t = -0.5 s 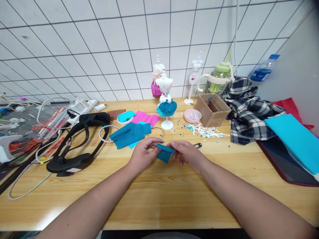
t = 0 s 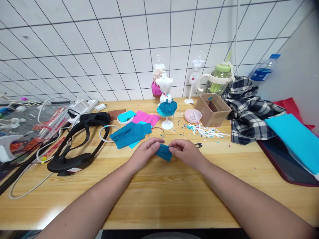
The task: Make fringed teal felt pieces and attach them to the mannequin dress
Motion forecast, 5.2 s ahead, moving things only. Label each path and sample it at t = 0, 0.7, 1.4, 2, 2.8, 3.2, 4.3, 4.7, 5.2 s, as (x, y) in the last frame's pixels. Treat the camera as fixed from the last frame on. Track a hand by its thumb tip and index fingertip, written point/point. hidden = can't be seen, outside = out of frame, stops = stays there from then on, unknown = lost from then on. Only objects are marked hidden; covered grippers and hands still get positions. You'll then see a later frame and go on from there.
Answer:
small teal felt piece: (164, 153) (163, 149) (164, 147) (166, 143) (164, 145) (160, 142) (154, 137) (156, 138) (156, 138)
black thread snips: (198, 145) (198, 145) (198, 145) (198, 145) (198, 145) (190, 149) (166, 161) stops
left hand: (161, 143)/(164, 143) (160, 147)/(162, 144) (160, 143)/(161, 136) (162, 142)/(169, 153) (166, 147)/(166, 144) (164, 146)/(163, 146) (157, 138)/(154, 141) (161, 140)/(158, 142) (160, 140)/(157, 144)
right hand: (169, 149)/(168, 150) (170, 151)/(167, 144) (170, 146)/(171, 146) (175, 145)/(171, 146) (170, 147)/(170, 147) (176, 145)/(176, 144) (162, 154)/(165, 160) stops

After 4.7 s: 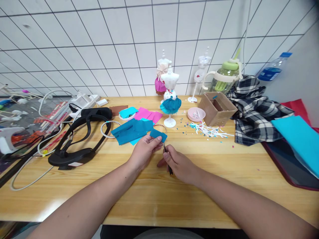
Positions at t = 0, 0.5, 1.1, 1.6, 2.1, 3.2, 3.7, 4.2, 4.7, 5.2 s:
black thread snips: (167, 161) (168, 160) (169, 159) (168, 150) (169, 149) stops
right hand: (163, 153)/(165, 159) (163, 153)/(165, 159) (163, 152)/(163, 155) (170, 147)/(171, 157) (169, 147)/(173, 157) (170, 146)/(173, 157) (167, 147)/(169, 156) (169, 147)/(171, 157) (171, 146)/(172, 157) (170, 147)/(174, 157)

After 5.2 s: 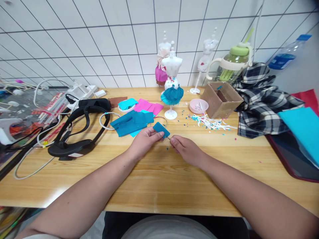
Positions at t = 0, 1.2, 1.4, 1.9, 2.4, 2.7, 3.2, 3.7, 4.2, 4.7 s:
right hand: (170, 139)/(174, 149) (167, 141)/(167, 147) (168, 141)/(168, 149) (170, 139)/(171, 149) (170, 140)/(173, 150) (169, 140)/(173, 149) (168, 139)/(169, 148) (168, 139)/(168, 146) (168, 140)/(169, 148) (170, 140)/(171, 150)

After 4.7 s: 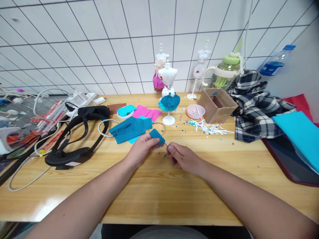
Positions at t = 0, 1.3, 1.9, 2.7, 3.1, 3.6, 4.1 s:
black thread snips: (168, 147) (168, 146) (179, 143) (179, 142) (172, 149) (167, 154) (168, 154)
left hand: (161, 139)/(162, 139) (163, 141)/(164, 140) (169, 145)/(168, 142) (169, 147)/(171, 142) (160, 137)/(158, 137) (161, 138)/(159, 141) (162, 139)/(159, 141)
right hand: (169, 146)/(170, 156) (167, 148)/(172, 156) (169, 148)/(170, 148) (169, 146)/(170, 149) (170, 143)/(168, 148) (164, 149)/(163, 151) (164, 149)/(163, 152)

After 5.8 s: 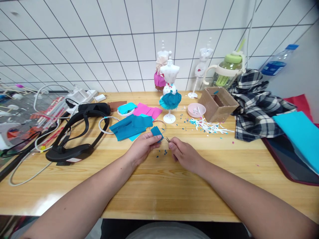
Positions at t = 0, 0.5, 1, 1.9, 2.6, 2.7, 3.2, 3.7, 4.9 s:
small teal felt piece: (157, 133) (158, 133) (158, 133) (158, 134) (145, 122) (145, 123) (163, 139) (168, 137) (165, 146)
black thread snips: (169, 141) (170, 152) (170, 152) (170, 153) (187, 137) (190, 135) (178, 141) (180, 141) (175, 140)
left hand: (163, 137)/(162, 137) (164, 137)/(164, 139) (165, 138)/(165, 139) (165, 138)/(164, 139) (148, 124)/(142, 130) (150, 125)/(143, 131) (168, 147)/(163, 135) (166, 140)/(160, 142) (168, 147)/(166, 144)
right hand: (169, 143)/(171, 150) (165, 146)/(167, 151) (165, 145)/(166, 150) (165, 146)/(166, 151) (183, 127)/(178, 129) (187, 126)/(181, 131) (169, 143)/(168, 141) (171, 142)/(172, 143) (170, 140)/(169, 142)

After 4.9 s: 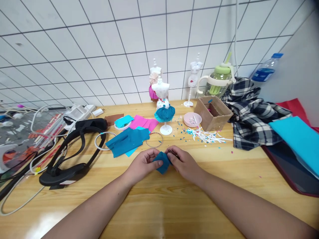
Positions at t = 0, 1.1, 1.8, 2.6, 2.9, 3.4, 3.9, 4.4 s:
small teal felt piece: (162, 163) (159, 164) (152, 160) (153, 161) stops
black thread snips: (172, 155) (176, 153) (166, 158) (163, 162) stops
left hand: (165, 163)/(163, 159) (162, 155)/(162, 158) (158, 149)/(159, 150) (160, 151)/(158, 155) (159, 151)/(159, 151) (160, 152)/(160, 154) stops
right hand: (167, 155)/(167, 157) (168, 153)/(170, 162) (167, 161)/(165, 164) (164, 164)/(169, 172) (165, 164)/(170, 173) (166, 162)/(166, 172) (166, 163)/(168, 173) (166, 164)/(170, 173)

